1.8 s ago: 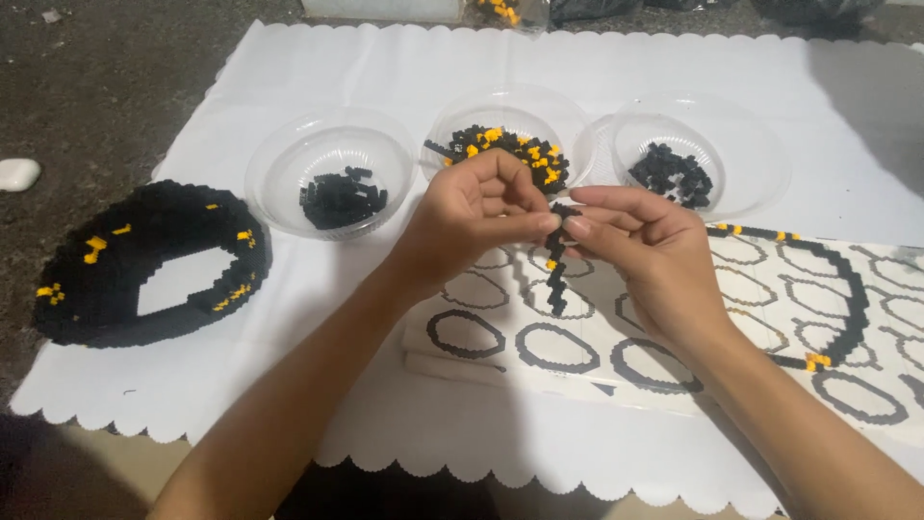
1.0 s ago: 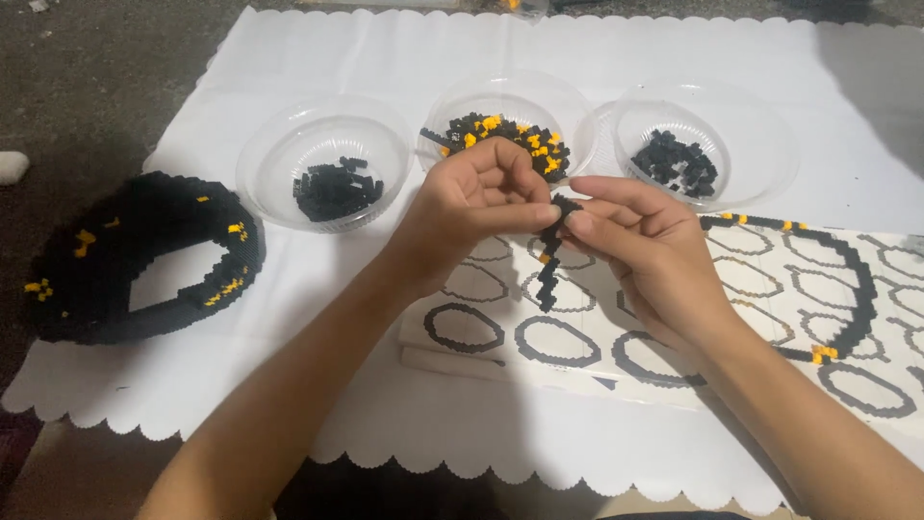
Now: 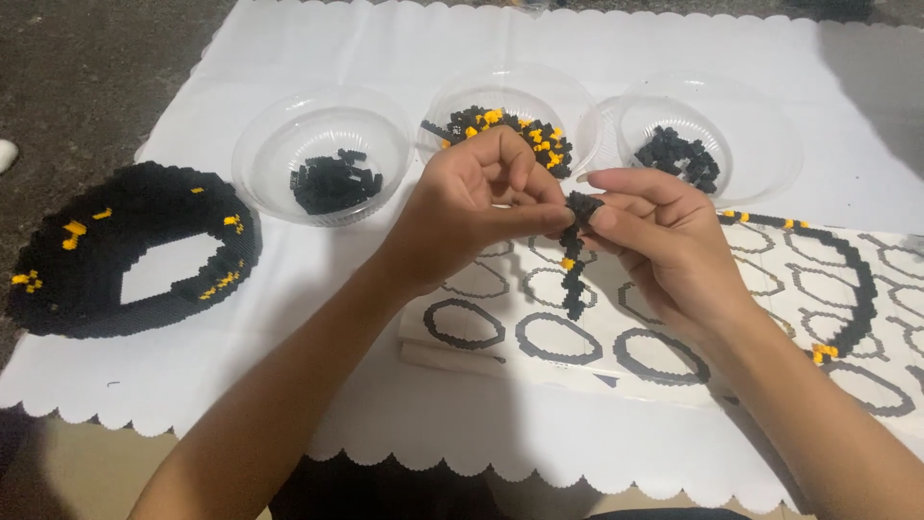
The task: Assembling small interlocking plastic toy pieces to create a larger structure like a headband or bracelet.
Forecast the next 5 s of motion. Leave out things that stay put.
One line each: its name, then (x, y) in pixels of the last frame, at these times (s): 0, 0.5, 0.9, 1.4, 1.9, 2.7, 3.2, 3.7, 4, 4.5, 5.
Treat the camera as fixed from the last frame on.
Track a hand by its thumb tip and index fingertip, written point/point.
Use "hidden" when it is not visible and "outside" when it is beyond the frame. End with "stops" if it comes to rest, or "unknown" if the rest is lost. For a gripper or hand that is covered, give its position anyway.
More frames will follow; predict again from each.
black brick strip with one yellow brick: (572, 253) (570, 253) (582, 256) (578, 260) (596, 261) (604, 171) (604, 172) (606, 180) (605, 179) (616, 172) (621, 171)
left hand: (563, 216)/(513, 192) (565, 220)/(529, 196) (571, 223)/(554, 186) (570, 227)/(543, 189) (565, 215)/(563, 188) (550, 193)/(552, 158) (552, 199)/(550, 169) (556, 202)/(547, 175) (566, 221)/(563, 182) (297, 114)/(332, 107) (314, 165)/(349, 165)
right hand: (600, 215)/(594, 183) (595, 224)/(589, 185) (596, 215)/(597, 180) (592, 225)/(587, 186) (596, 219)/(592, 177) (616, 182)/(604, 164) (611, 184)/(611, 192) (595, 201)/(580, 181) (597, 197)/(605, 215) (604, 187)/(605, 193) (607, 186)/(608, 188)

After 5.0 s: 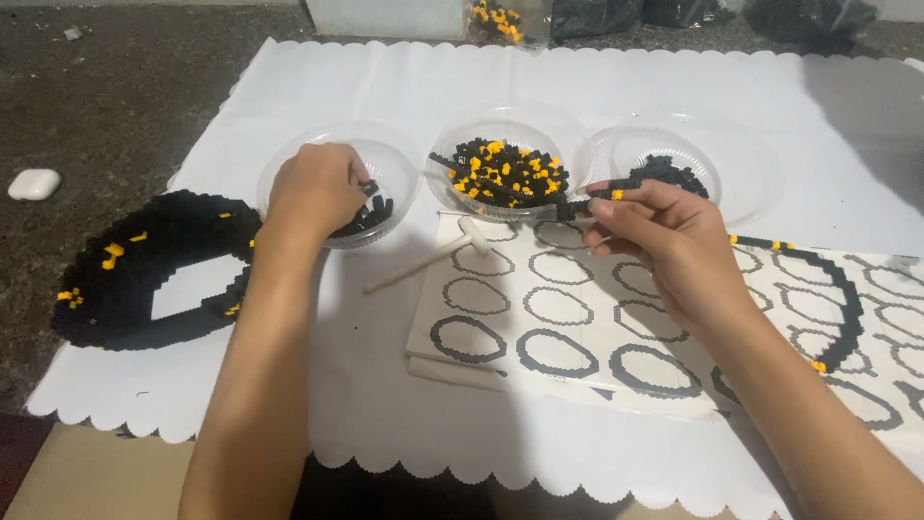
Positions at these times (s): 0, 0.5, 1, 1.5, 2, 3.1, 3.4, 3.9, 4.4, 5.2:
black brick strip with one yellow brick: (609, 198) (615, 192) (614, 191) (613, 194) (616, 191) (572, 224) (569, 229) stops
small black plastic brick: hidden hidden hidden hidden (368, 88) (513, 177) (549, 199) (553, 205) hidden hidden
left hand: (331, 193)/(363, 192) (328, 190)/(363, 188) (323, 188)/(357, 185) (336, 193)/(369, 192) (378, 97)/(393, 72) (539, 210)/(539, 186) (545, 211)/(554, 185) (551, 217)/(535, 181) stops
right hand: (598, 211)/(599, 213) (604, 206)/(612, 188) (607, 199)/(615, 196) (603, 204)/(640, 218) (613, 196)/(621, 186) (579, 227)/(573, 217) (574, 227)/(564, 221) stops

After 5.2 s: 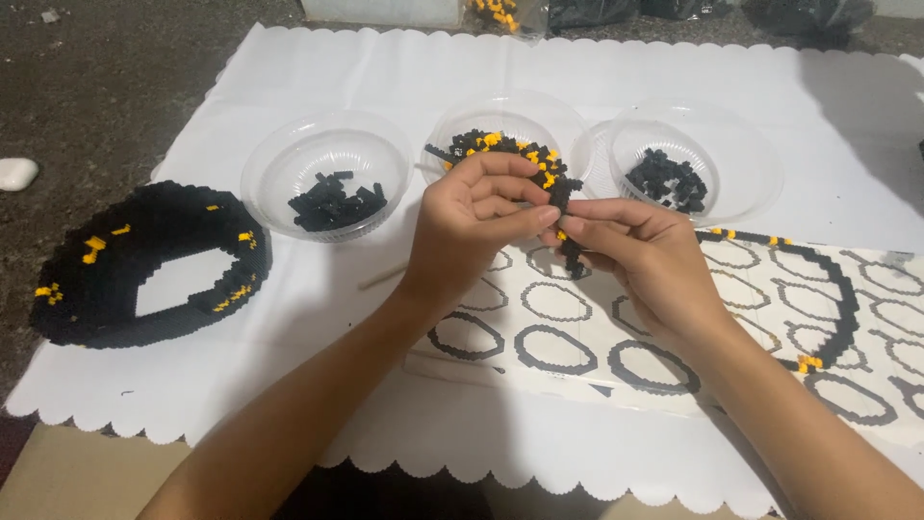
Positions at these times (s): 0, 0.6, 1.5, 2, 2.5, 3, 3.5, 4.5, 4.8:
black brick strip with one yellow brick: (566, 227) (567, 227) (566, 235) (563, 238) (565, 237) (590, 207) (592, 210) (595, 193) (595, 193)
left hand: (554, 215)/(534, 177) (557, 213)/(535, 179) (557, 217)/(540, 180) (558, 221)/(541, 183) (557, 216)/(545, 173) (554, 208)/(547, 179) (557, 213)/(554, 184) (565, 211)/(557, 181) (563, 217)/(552, 190)
right hand: (571, 226)/(565, 212) (573, 227)/(566, 210) (568, 232)/(557, 216) (562, 235)/(553, 219) (565, 231)/(555, 213) (572, 225)/(592, 184) (578, 236)/(593, 197) (582, 214)/(584, 193) (583, 216)/(584, 201)

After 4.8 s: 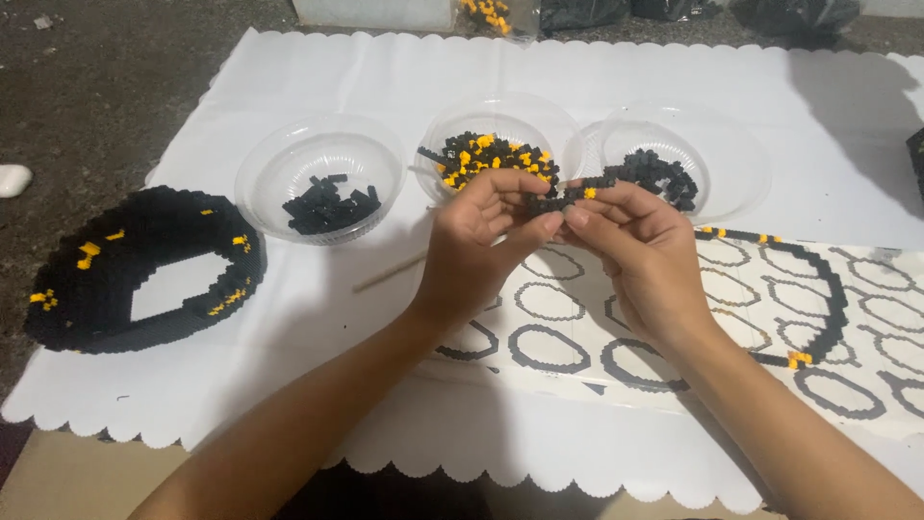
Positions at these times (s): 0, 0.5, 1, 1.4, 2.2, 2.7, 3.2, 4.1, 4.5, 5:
black brick strip with one yellow brick: (585, 194) (583, 196) (580, 199) (580, 195) (574, 197) (569, 200) (569, 202) (569, 206) (574, 208) (583, 195)
left hand: (553, 218)/(543, 191) (557, 226)/(547, 200) (555, 224)/(552, 198) (555, 220)/(550, 199) (551, 220)/(552, 210) (553, 216)/(554, 214) (548, 213)/(552, 211) (550, 222)/(545, 204) (549, 219)/(540, 203) (556, 221)/(561, 199)
right hand: (574, 217)/(575, 202) (576, 220)/(576, 209) (573, 222)/(572, 208) (573, 218)/(571, 203) (571, 218)/(562, 212) (565, 221)/(557, 218) (566, 222)/(556, 221) (563, 222)/(561, 224) (569, 226)/(570, 221) (581, 210)/(576, 199)

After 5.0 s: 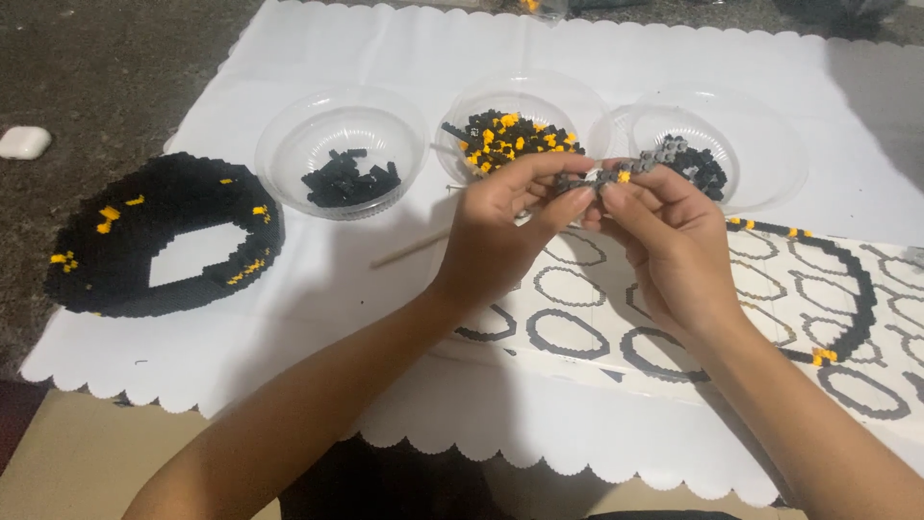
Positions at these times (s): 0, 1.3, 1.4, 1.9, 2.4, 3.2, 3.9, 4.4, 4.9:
black brick strip with one yellow brick: (616, 175) (621, 177) (619, 171) (630, 164) (626, 187) (614, 193) (606, 188) (608, 184) (600, 196)
left hand: (590, 199)/(595, 178) (588, 198)/(573, 160) (579, 190)/(561, 153) (576, 181)/(576, 151) (567, 186)/(575, 161) (565, 215)/(571, 158) (554, 186)/(572, 164) (543, 192)/(564, 161) (551, 202)/(564, 166)
right hand: (611, 191)/(605, 181) (605, 195)/(604, 173) (603, 199)/(602, 179) (624, 188)/(616, 176) (607, 200)/(602, 176) (591, 210)/(589, 188) (602, 195)/(593, 200) (609, 190)/(594, 196) (598, 198)/(582, 205)

